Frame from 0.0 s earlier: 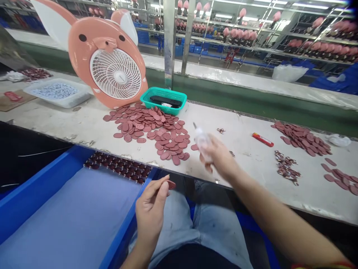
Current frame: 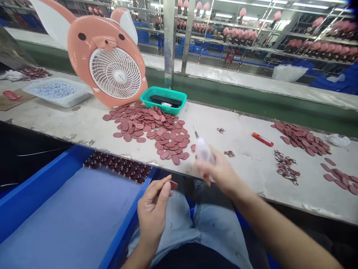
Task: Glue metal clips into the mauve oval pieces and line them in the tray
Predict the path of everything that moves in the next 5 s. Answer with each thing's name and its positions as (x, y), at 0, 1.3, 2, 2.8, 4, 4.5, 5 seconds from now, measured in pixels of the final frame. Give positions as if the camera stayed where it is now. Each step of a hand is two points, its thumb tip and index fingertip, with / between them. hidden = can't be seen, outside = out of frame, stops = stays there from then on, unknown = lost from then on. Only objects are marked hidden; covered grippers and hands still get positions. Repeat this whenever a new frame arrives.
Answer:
translucent glue bottle: (204, 152) hidden (230, 214) (228, 206) (205, 123) (209, 123) (209, 123)
mauve oval piece: (173, 185) (176, 196) (176, 198) (176, 197) hidden hidden (176, 178)
small metal clip: hidden hidden hidden hidden (195, 88) (196, 95) (228, 111)
left hand: (170, 185)/(171, 178) (176, 202)/(176, 189) (175, 204)/(176, 189) (175, 205)/(176, 191) unknown

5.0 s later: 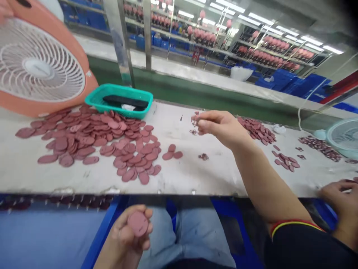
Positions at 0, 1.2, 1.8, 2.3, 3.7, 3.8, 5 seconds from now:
mauve oval piece: (138, 223) outside outside outside outside outside (89, 244)
small metal clip: (195, 120) outside outside hidden hidden hidden outside
left hand: (141, 224)/(141, 211) outside/(161, 263) outside/(161, 264) outside outside/(138, 266) outside/(137, 268) outside
right hand: (195, 123)/(192, 123) outside outside outside outside outside outside/(84, 264)

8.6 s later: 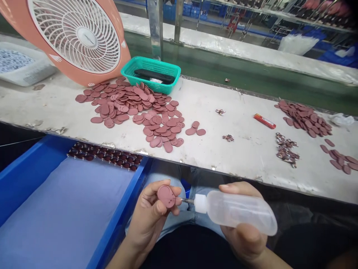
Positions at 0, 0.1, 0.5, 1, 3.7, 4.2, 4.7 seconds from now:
translucent glue bottle: (229, 207) (234, 211) (227, 212) (225, 210) (214, 105) stops
mauve oval piece: (166, 196) (166, 197) (166, 196) (165, 195) hidden hidden (165, 168)
small metal clip: hidden hidden hidden hidden (192, 63) (195, 69) (259, 54)

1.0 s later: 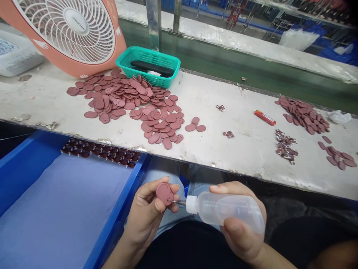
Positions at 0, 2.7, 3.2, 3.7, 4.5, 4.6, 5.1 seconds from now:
translucent glue bottle: (228, 210) (215, 100) stops
mauve oval piece: (164, 194) hidden hidden (164, 166) (179, 205) (178, 204) (176, 201)
small metal clip: hidden (192, 54) (194, 62) (268, 42) (190, 209) (189, 211) (184, 210)
right hand: (226, 223)/(215, 190) (220, 87)/(221, 84) (192, 62)/(194, 59) (257, 57)/(250, 58) (192, 212)/(187, 204) (192, 212)/(186, 207) (187, 210)/(183, 210)

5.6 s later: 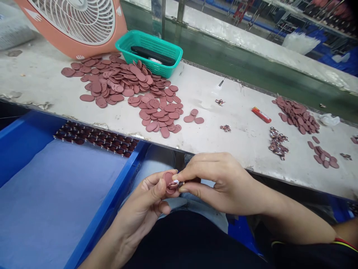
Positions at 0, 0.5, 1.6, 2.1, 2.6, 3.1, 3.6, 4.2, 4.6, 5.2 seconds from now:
translucent glue bottle: (216, 90) (216, 90) (216, 90) (216, 90) (216, 90) (216, 90) (216, 90) (216, 90) (216, 90) (185, 136)
mauve oval piece: (169, 182) (168, 183) (159, 180) (152, 180) (138, 166) (101, 166) (78, 144) hidden hidden hidden
small metal clip: (176, 184) (171, 189) (159, 186) (145, 186) (127, 171) (88, 177) (71, 150) hidden hidden hidden
left hand: (169, 179)/(174, 176) (168, 183)/(173, 176) (161, 180)/(165, 174) (151, 182)/(157, 173) (115, 178)/(139, 161) (103, 175)/(106, 176) (79, 146)/(76, 148) unknown
right hand: (181, 187)/(176, 189) (179, 192)/(172, 191) (168, 190)/(161, 187) (157, 188)/(151, 187) (143, 178)/(139, 172) (102, 180)/(101, 174) (150, 172)/(145, 170) (177, 160)/(171, 155) (209, 104)/(220, 92) (167, 153)/(177, 138)

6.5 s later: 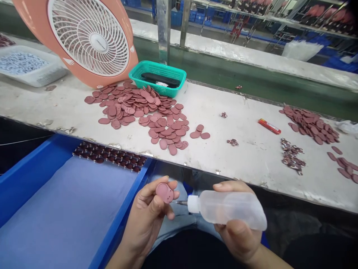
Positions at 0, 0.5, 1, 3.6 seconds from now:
translucent glue bottle: (229, 208) (225, 207) (228, 206) (191, 153)
right hand: (234, 224)/(219, 189) (220, 220)/(214, 189) (220, 221)/(213, 187) (208, 78)/(210, 77)

